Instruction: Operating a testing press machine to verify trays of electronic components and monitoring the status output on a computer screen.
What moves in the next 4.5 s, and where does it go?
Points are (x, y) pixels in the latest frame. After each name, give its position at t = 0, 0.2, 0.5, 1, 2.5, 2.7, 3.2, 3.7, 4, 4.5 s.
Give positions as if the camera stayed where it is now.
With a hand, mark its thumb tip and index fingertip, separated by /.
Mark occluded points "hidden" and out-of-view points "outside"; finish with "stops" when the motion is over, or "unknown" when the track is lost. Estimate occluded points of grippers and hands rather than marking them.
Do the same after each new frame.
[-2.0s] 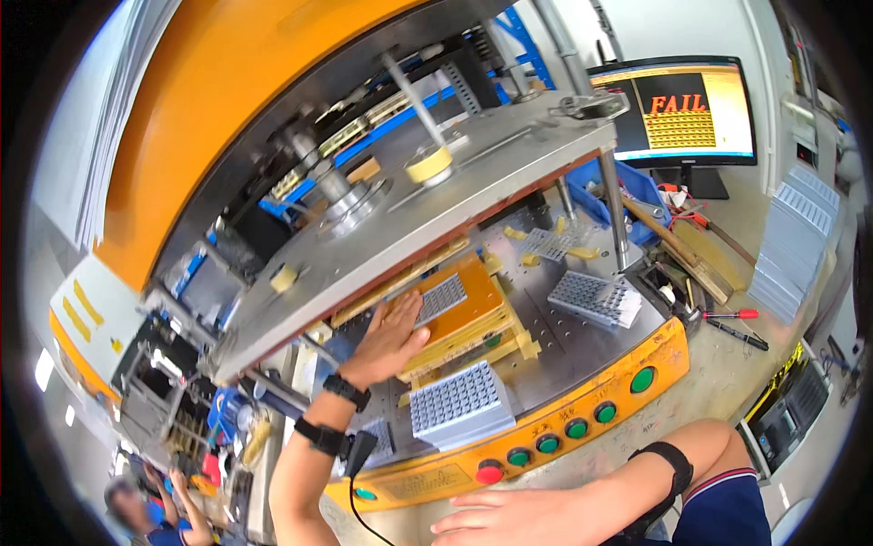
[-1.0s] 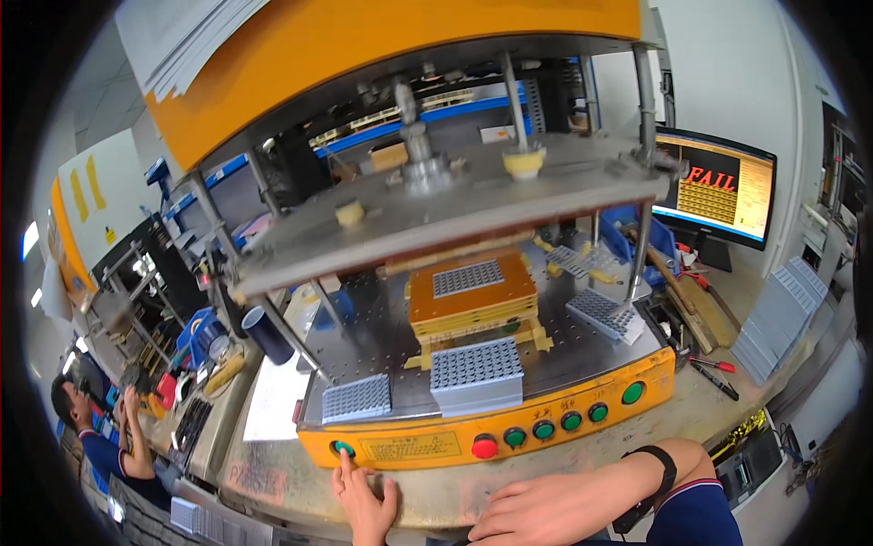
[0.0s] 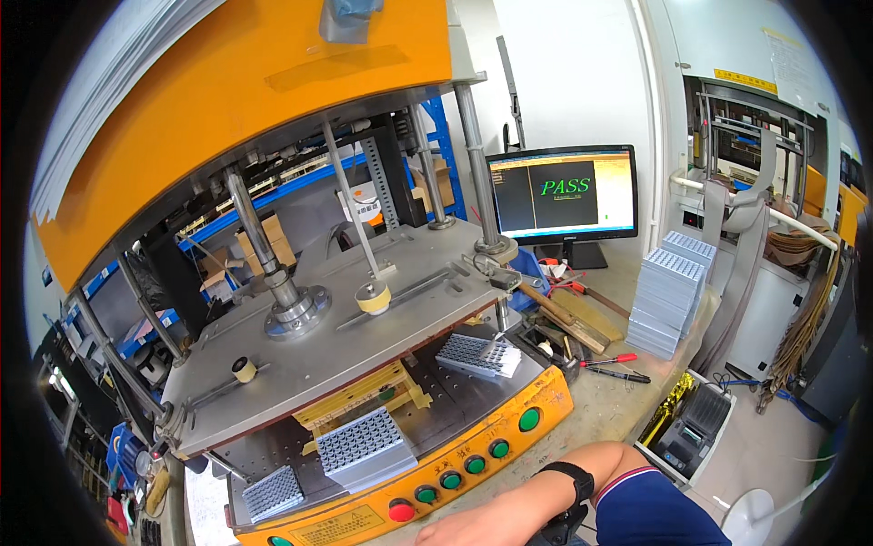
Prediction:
gray component tray: (334, 355) (334, 355) (334, 355) (317, 353) (273, 493) stops
gray component tray: (360, 440) (360, 440) (360, 440) (360, 440) (338, 353) (337, 354) (330, 359) stops
left hand: outside outside (311, 430)/(305, 423) (308, 379)/(293, 356) outside outside outside outside outside outside
right hand: outside outside outside outside (352, 364)/(334, 354) (351, 365)/(334, 357) (346, 374)/(326, 346) outside outside outside

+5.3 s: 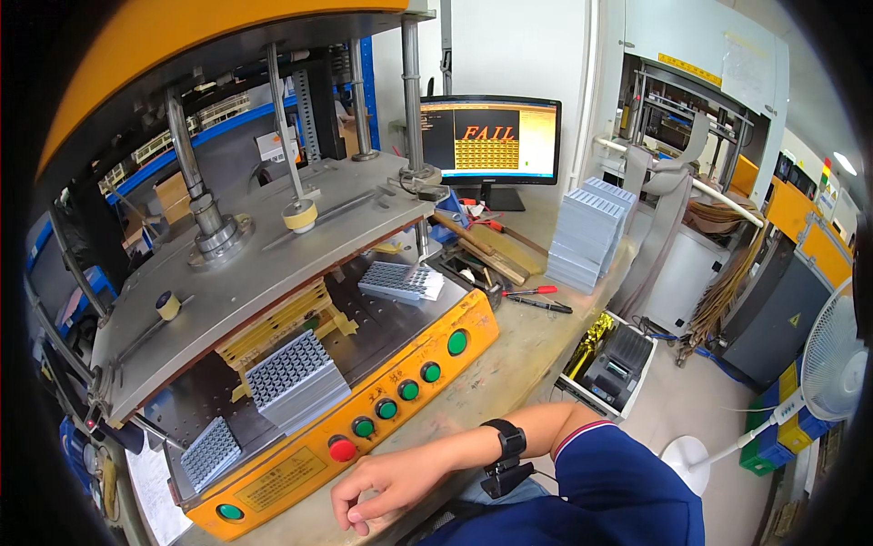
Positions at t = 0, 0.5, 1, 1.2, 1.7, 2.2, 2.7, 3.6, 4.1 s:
gray component tray: (255, 286) (255, 286) (255, 286) (255, 286) (255, 286) (255, 286) (255, 286) (203, 455) (207, 449)
gray component tray: (288, 367) (288, 367) (288, 367) (288, 367) (288, 367) (288, 367) (288, 367) (286, 365) (263, 319)
left hand: outside outside outside outside outside outside (239, 328)/(226, 309) (222, 496)/(202, 473) (288, 541)/(280, 536)
right hand: (356, 521)/(357, 527) (402, 477)/(397, 484) (401, 436)/(397, 435) (394, 432)/(397, 432) (403, 483)/(399, 477) (435, 540)/(390, 534) (424, 530)/(398, 515) (317, 379)/(297, 352) (291, 336)/(269, 311)

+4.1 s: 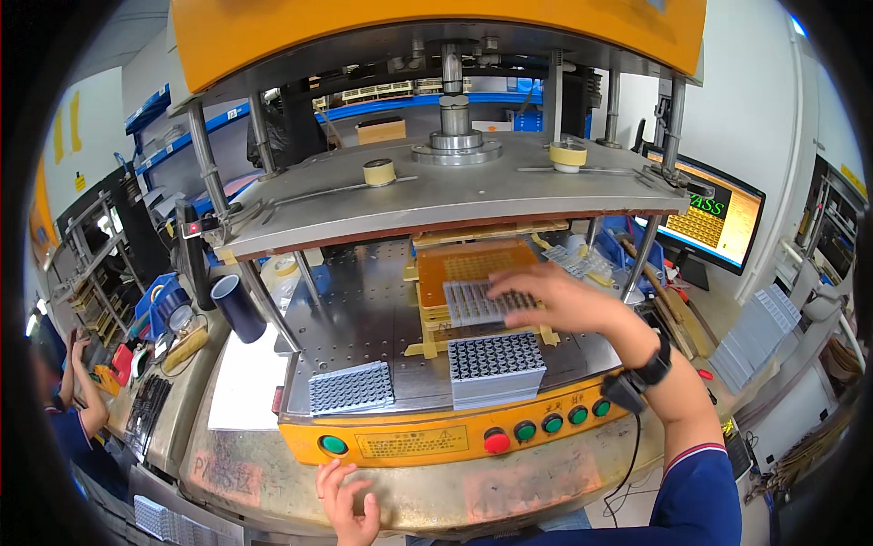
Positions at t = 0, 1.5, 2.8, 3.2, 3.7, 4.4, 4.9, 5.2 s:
gray component tray: (488, 300) (494, 263) hidden (480, 265) (396, 300) (357, 385) stops
gray component tray: (495, 355) (495, 355) (495, 355) (495, 355) (495, 355) (497, 353) (486, 263) (483, 262)
left hand: (371, 493)/(367, 485) (374, 479)/(360, 470) (379, 478)/(373, 467) (468, 279)/(452, 260) (377, 328)/(370, 295) (417, 507)/(412, 498) (408, 502)/(404, 494) (408, 503)/(404, 497)
right hand: (510, 328)/(495, 295) outside/(492, 543) (527, 545)/(493, 531) outside/(512, 528) (548, 524)/(505, 505) (507, 383)/(494, 338) (494, 279)/(478, 262) (490, 280)/(475, 263)

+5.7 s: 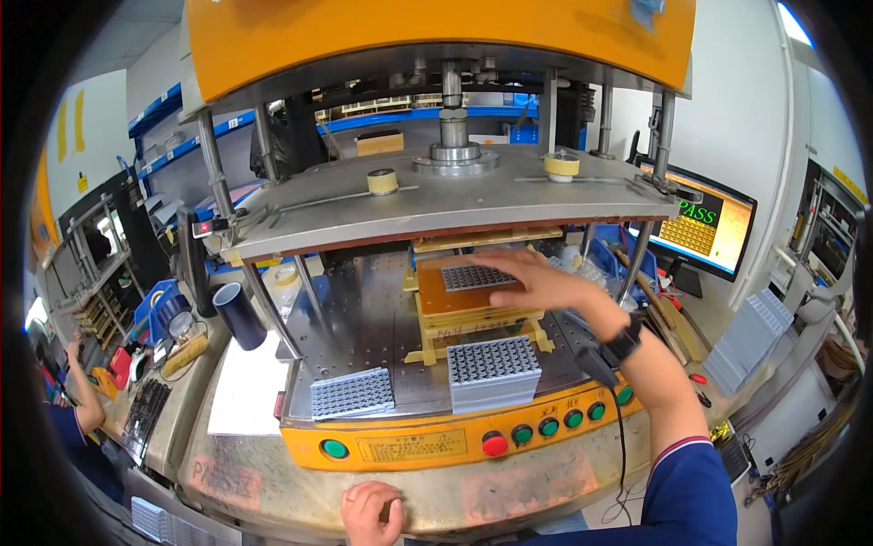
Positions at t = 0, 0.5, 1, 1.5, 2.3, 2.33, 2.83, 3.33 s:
gray component tray: (479, 276) (479, 276) hidden hidden (472, 279) (469, 278) (358, 354) (345, 397)
left hand: (399, 500)/(397, 498) (372, 484)/(353, 470) (359, 486)/(340, 481) (354, 486)/(338, 481) (461, 292)/(450, 264) (460, 293)/(449, 264) (351, 380)/(339, 346) (276, 531)/(306, 502)
right hand: (490, 313)/(472, 273) outside/(489, 543) outside/(481, 540) (514, 544)/(482, 534) (536, 543)/(496, 527) (536, 543)/(497, 527) (532, 535)/(488, 520) (460, 545)/outside

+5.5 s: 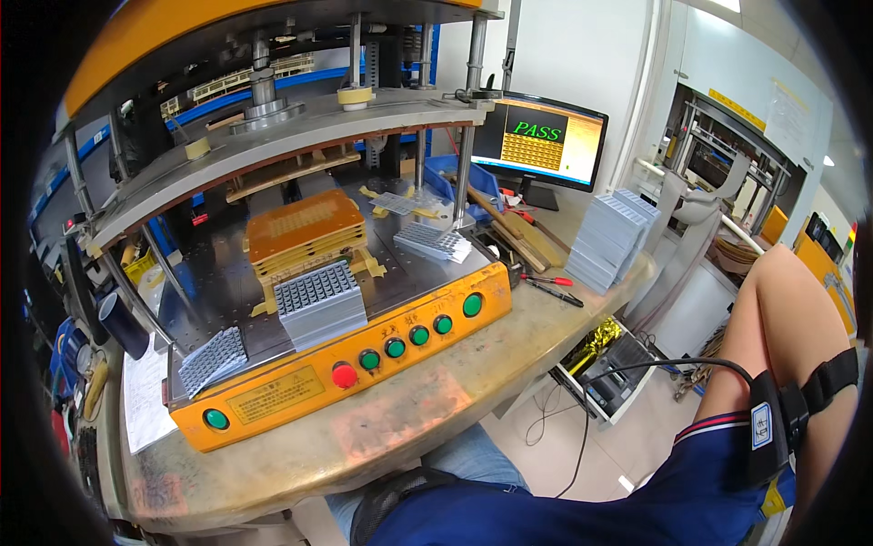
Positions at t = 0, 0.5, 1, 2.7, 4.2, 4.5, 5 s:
left hand: (324, 533)/(297, 505) outside/(303, 542) unknown

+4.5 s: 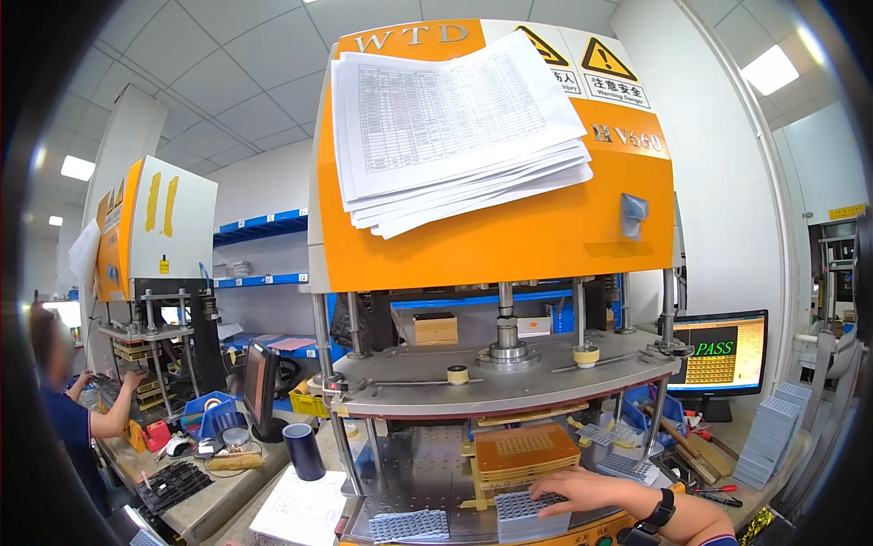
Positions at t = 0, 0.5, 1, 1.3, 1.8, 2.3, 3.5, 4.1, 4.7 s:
gray component tray: (531, 504) (531, 504) (536, 500) (535, 469) (527, 438) (520, 440) (538, 435) hidden hidden
right hand: (539, 517)/(535, 497) (542, 516)/(535, 497) (545, 517)/(537, 497) (551, 487)/(542, 469) (538, 451)/(524, 441) (532, 453)/(519, 444) outside outside outside

